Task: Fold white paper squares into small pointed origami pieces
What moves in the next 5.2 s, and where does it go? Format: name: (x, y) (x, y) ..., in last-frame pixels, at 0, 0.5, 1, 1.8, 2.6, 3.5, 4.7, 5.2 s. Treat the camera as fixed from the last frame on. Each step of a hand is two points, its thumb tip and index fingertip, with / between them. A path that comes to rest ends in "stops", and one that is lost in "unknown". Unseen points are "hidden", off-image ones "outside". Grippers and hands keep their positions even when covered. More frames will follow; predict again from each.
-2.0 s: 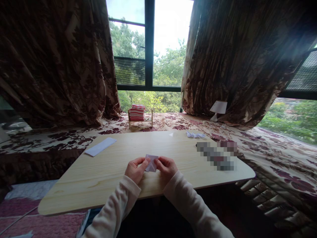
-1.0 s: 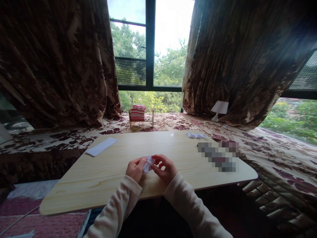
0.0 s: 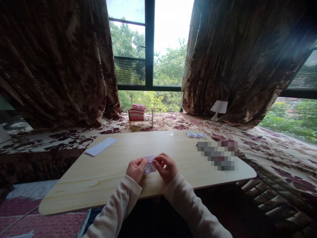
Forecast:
left hand: (149, 158)/(151, 164) (151, 160)/(154, 163) (152, 162)/(154, 162) (154, 164)/(155, 165) (153, 164)/(154, 165) stops

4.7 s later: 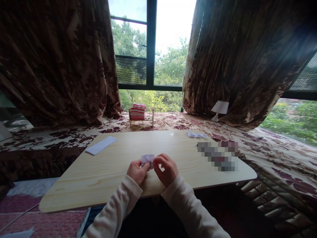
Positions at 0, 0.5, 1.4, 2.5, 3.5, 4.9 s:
left hand: (151, 162)/(149, 169) (151, 162)/(154, 162) (150, 161)/(152, 163) (151, 162)/(152, 166) (152, 162)/(153, 167) (149, 160)/(149, 164)

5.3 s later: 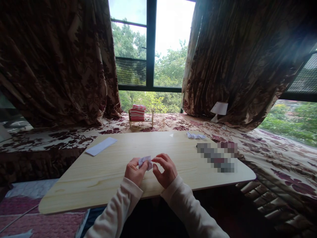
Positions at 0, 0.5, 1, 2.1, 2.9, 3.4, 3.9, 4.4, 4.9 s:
folded white origami paper: (146, 163) (148, 164) (146, 162) (152, 167) stops
left hand: (148, 161)/(148, 163) (150, 163)/(151, 169) (148, 160)/(148, 162) (152, 164)/(153, 168) (153, 164)/(154, 168) (151, 163)/(152, 165) (152, 165)/(153, 166) stops
right hand: (156, 166)/(151, 162) (153, 166)/(153, 168) (156, 161)/(153, 165) (154, 162)/(154, 165) (159, 154)/(158, 165) (155, 161)/(156, 167) (159, 157)/(157, 159) (155, 162)/(156, 165) (157, 157)/(155, 160)

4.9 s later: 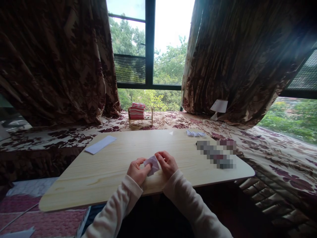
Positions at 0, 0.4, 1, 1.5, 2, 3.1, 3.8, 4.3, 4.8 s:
right hand: (156, 155)/(155, 158) (154, 160)/(155, 164) (155, 160)/(154, 159) (156, 164)/(153, 164) (157, 164)/(154, 164) (157, 164)/(154, 166) (157, 165)/(153, 166) (155, 160)/(155, 166) (155, 162)/(156, 167)

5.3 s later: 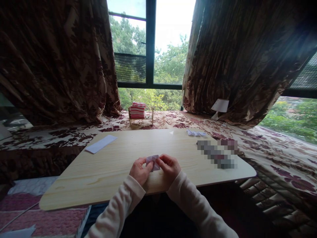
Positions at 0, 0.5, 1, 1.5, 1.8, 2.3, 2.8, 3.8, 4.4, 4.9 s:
left hand: (154, 162)/(155, 160) (153, 159)/(153, 161) (153, 160)/(153, 159) (150, 157)/(152, 159) (151, 159)/(152, 163) (152, 160)/(153, 161) (153, 162)/(152, 168) (154, 162)/(154, 166) (153, 161)/(155, 159) (151, 159)/(152, 158)
right hand: (157, 160)/(157, 164) (153, 164)/(155, 168) (157, 160)/(157, 159) (154, 165)/(153, 158) (154, 165)/(152, 160) (156, 162)/(154, 163) (156, 162)/(156, 165) (158, 159)/(158, 167) (158, 158)/(159, 163) (153, 165)/(156, 171)

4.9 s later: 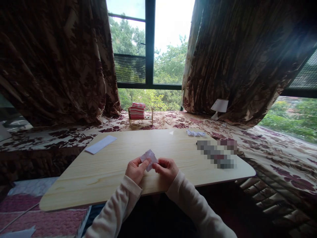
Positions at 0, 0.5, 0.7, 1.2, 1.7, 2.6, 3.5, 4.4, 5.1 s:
left hand: (151, 159)/(152, 158) (153, 162)/(155, 162) (152, 164)/(154, 164) (152, 163)/(155, 161) (151, 162)/(154, 162) (150, 161)/(151, 162) (154, 162)/(152, 165) (152, 160)/(152, 160) (149, 157)/(153, 160)
right hand: (152, 165)/(156, 171) (157, 161)/(155, 157) (157, 162)/(155, 159) (157, 163)/(153, 162) (158, 166)/(154, 166) (157, 164)/(154, 166) (154, 163)/(156, 167) (152, 164)/(155, 170) (156, 163)/(154, 163)

